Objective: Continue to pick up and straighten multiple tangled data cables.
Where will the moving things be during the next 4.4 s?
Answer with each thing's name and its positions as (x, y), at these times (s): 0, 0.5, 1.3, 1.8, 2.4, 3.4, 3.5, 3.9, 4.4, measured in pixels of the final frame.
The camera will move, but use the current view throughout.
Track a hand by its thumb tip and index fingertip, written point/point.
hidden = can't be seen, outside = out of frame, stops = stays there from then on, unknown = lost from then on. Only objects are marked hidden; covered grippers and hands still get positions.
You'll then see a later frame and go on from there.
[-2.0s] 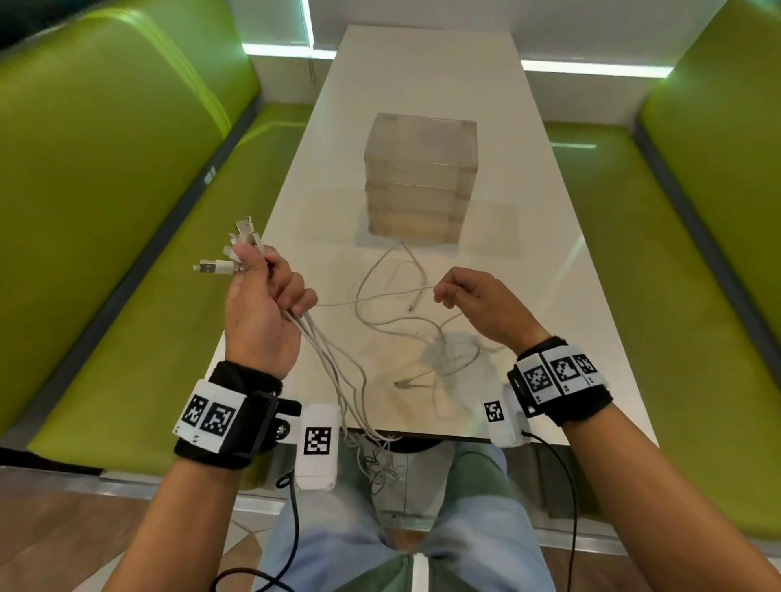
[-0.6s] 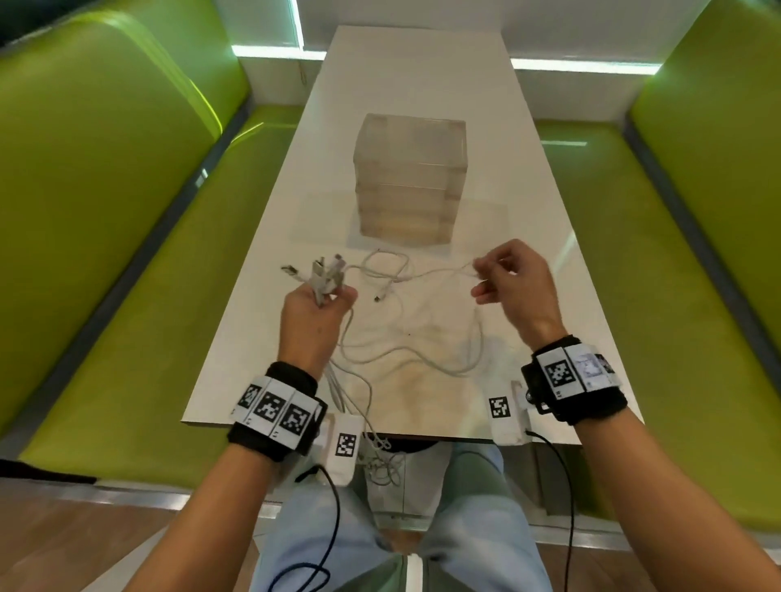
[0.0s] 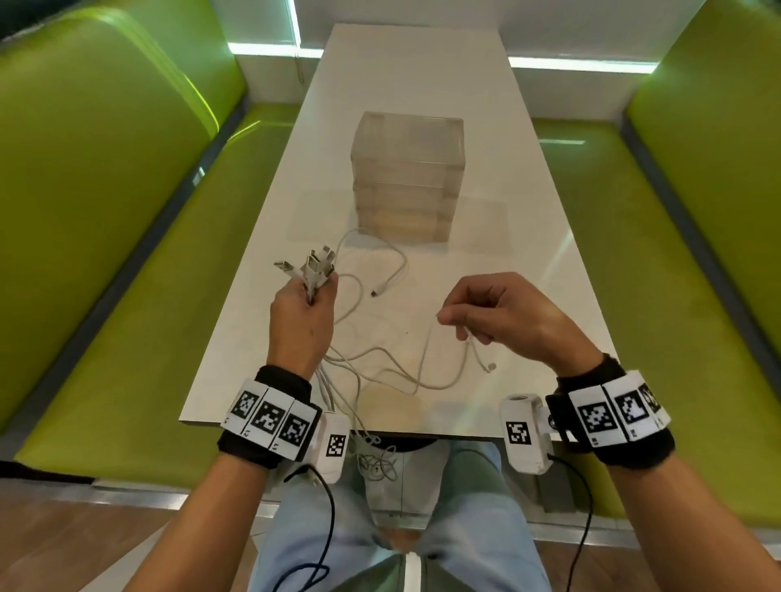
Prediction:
bunch of white data cables: (339, 354) (335, 367) (331, 366) (368, 351) (336, 342) (264, 344) (254, 345) (364, 348) (284, 355)
left hand: (330, 272)/(324, 304) (360, 296)/(351, 304) (329, 280)/(338, 286) (362, 286)/(394, 301) (295, 263)/(317, 284) (170, 244)/(195, 261) (206, 244)/(226, 266) (390, 301)/(394, 320) (275, 271)/(284, 282)
right hand: (441, 311)/(448, 322) (404, 362)/(411, 364) (448, 353)/(469, 353) (389, 310)/(391, 309) (395, 336)/(401, 345) (440, 337)/(438, 357) (444, 330)/(438, 351) (389, 337)/(397, 363) (434, 335)/(424, 354)

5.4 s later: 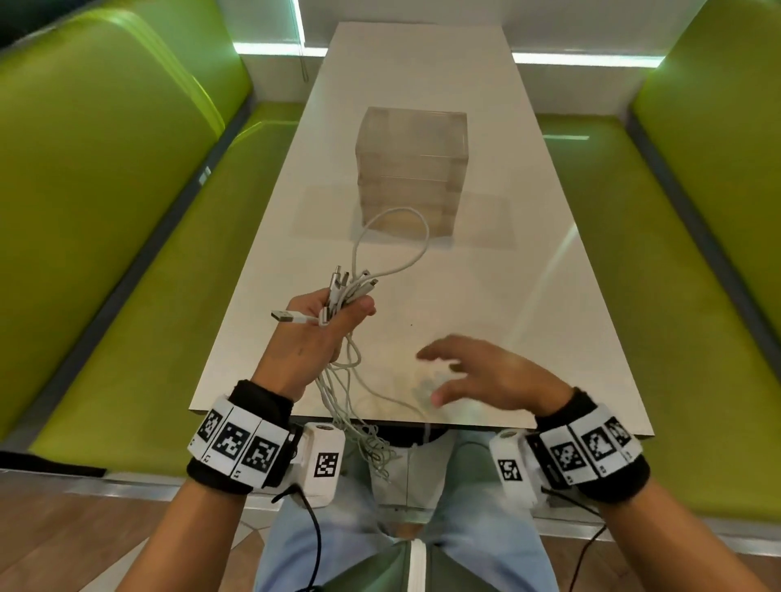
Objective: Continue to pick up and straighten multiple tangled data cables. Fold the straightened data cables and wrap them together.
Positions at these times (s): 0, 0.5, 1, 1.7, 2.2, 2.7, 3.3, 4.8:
bunch of white data cables: (339, 348) (343, 368) (326, 357) (370, 349) (387, 328) (380, 348) (381, 337) (382, 340)
left hand: (366, 297)/(369, 309) (381, 330)/(386, 309) (332, 261)/(346, 274) (385, 255)/(380, 287) (377, 261)/(398, 246) (347, 230)/(362, 285) (317, 218)/(382, 274) (377, 289)/(392, 321)
right hand: (428, 398)/(414, 359) (441, 318)/(432, 316) (436, 355)/(427, 354) (363, 387)/(352, 330) (392, 335)/(388, 378) (372, 355)/(363, 372) (380, 335)/(378, 367) (374, 349)/(376, 361)

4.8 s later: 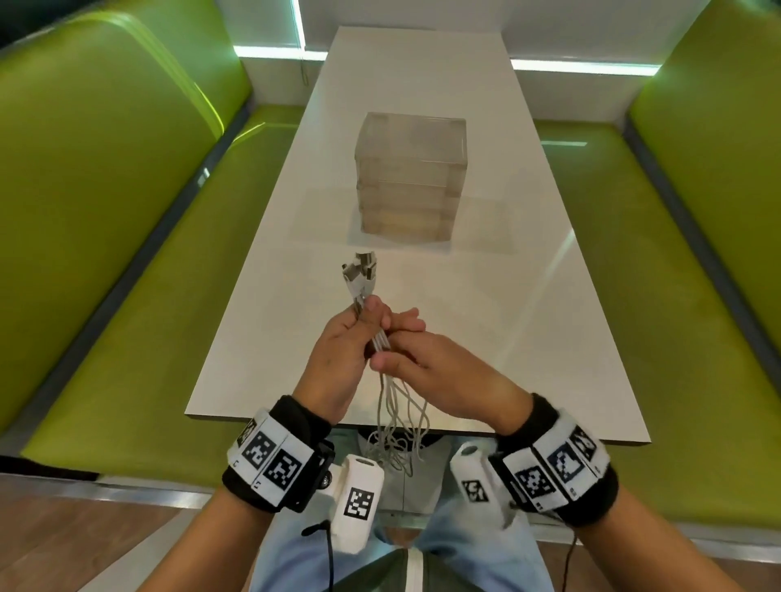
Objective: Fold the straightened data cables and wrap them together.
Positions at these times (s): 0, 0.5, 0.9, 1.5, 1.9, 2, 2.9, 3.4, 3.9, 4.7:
bunch of white data cables: (381, 345) (381, 421) (402, 369) (410, 347) (389, 341) (387, 343) (402, 361) (468, 289) (479, 283) (443, 374)
left hand: (376, 295)/(391, 327) (431, 351)/(427, 379) (423, 345)/(418, 377) (438, 342)/(433, 367) (384, 280)/(409, 277) (382, 277)/(407, 269) (402, 277)/(412, 298) (449, 331)/(447, 367) (439, 346)/(427, 391) (457, 371)/(441, 412)
right hand: (372, 355)/(374, 367) (440, 355)/(420, 359) (442, 343)/(454, 345) (452, 311)/(459, 333) (398, 313)/(406, 338) (383, 322)/(400, 353) (387, 343)/(392, 379) (464, 256)/(448, 279) (475, 248)/(462, 277) (432, 380)/(421, 353)

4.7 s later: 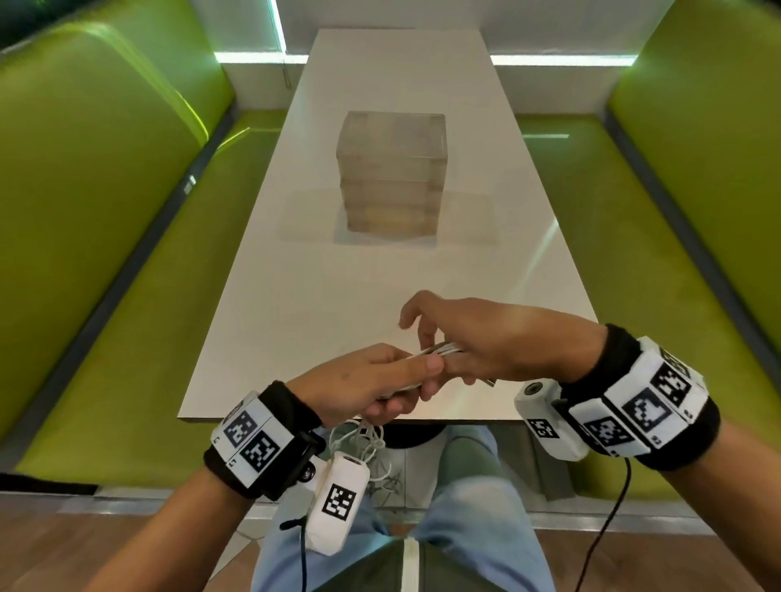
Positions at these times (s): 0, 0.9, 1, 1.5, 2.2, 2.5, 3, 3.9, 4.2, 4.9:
bunch of white data cables: (427, 360) (430, 393) (429, 395) (443, 315) (386, 333) (388, 343) (387, 348) (407, 337) (444, 292) (469, 269)
left hand: (440, 356)/(427, 397) (452, 371)/(415, 415) (452, 373)/(415, 418) (415, 347)/(415, 369) (352, 276)/(394, 267) (395, 294)/(388, 294) (391, 286)/(395, 301) (402, 300)/(409, 285) (440, 365)/(447, 380) (413, 348)/(400, 391)
right hand: (417, 367)/(406, 342) (429, 405)/(458, 418) (430, 406)/(455, 419) (468, 322)/(497, 337) (377, 346)/(382, 321) (368, 377)/(387, 322) (366, 369)/(362, 356) (389, 349)/(390, 380) (424, 280)/(423, 311) (451, 273)/(449, 295)

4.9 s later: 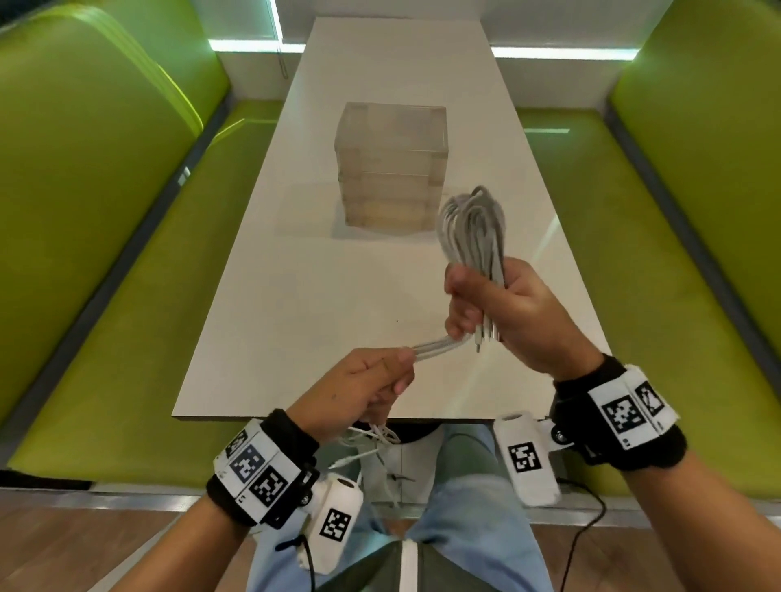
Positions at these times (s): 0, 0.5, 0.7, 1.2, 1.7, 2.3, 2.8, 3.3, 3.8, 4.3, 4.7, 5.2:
bunch of white data cables: (472, 269) (420, 362) (415, 394) (414, 405) (408, 431) (415, 411) (444, 316) (392, 333) (383, 339) (386, 361) (390, 349) (455, 282)
left hand: (413, 349)/(400, 393) (387, 326)/(441, 383) (380, 307)/(431, 389) (446, 399)/(417, 440) (442, 435)/(413, 461) (441, 408)/(418, 441) (408, 357)/(406, 397) (347, 293)/(384, 283) (400, 317)/(376, 275) (404, 316)/(396, 330) (415, 308)/(403, 304) (422, 352)/(415, 393)
right hand: (454, 272)/(451, 295) (427, 375)/(437, 382) (448, 379)/(436, 385) (423, 431)/(421, 438) (424, 456)/(419, 446) (428, 427)/(438, 433) (446, 338)/(473, 350) (363, 372)/(390, 349) (363, 358)/(366, 363) (363, 394)/(368, 401) (366, 373)/(377, 391) (423, 287)/(429, 307)

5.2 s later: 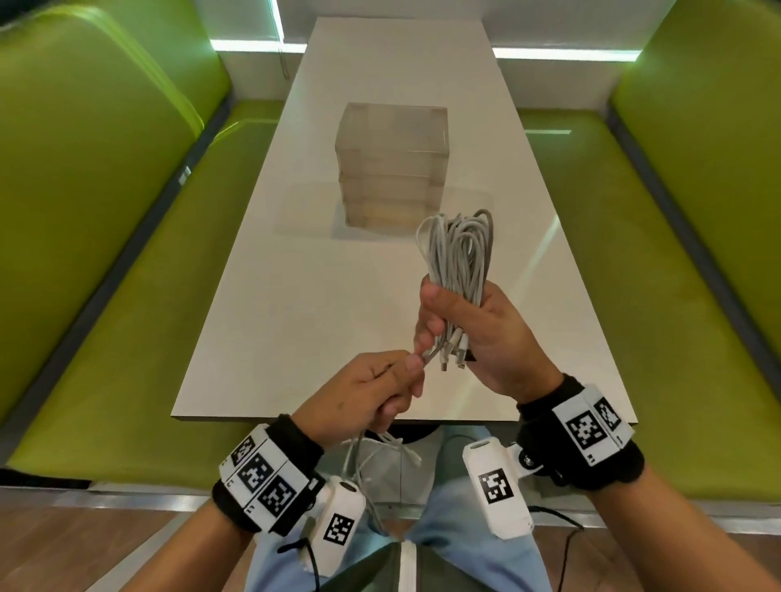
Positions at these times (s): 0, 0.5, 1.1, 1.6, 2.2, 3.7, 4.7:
bunch of white data cables: (455, 283) (462, 287) (414, 371) (412, 414) (429, 414) (395, 320) (394, 332)
left hand: (421, 353)/(414, 395) (422, 359)/(413, 407) (428, 395)/(441, 392) (429, 366)/(436, 399) (451, 438)/(450, 422) (353, 282)/(370, 268) (418, 301)/(399, 284)
right hand: (423, 288)/(429, 308) (424, 301)/(435, 326) (436, 406)/(434, 378) (453, 370)/(436, 387) (443, 445)/(430, 423) (364, 351)/(376, 328) (374, 359)/(377, 352)

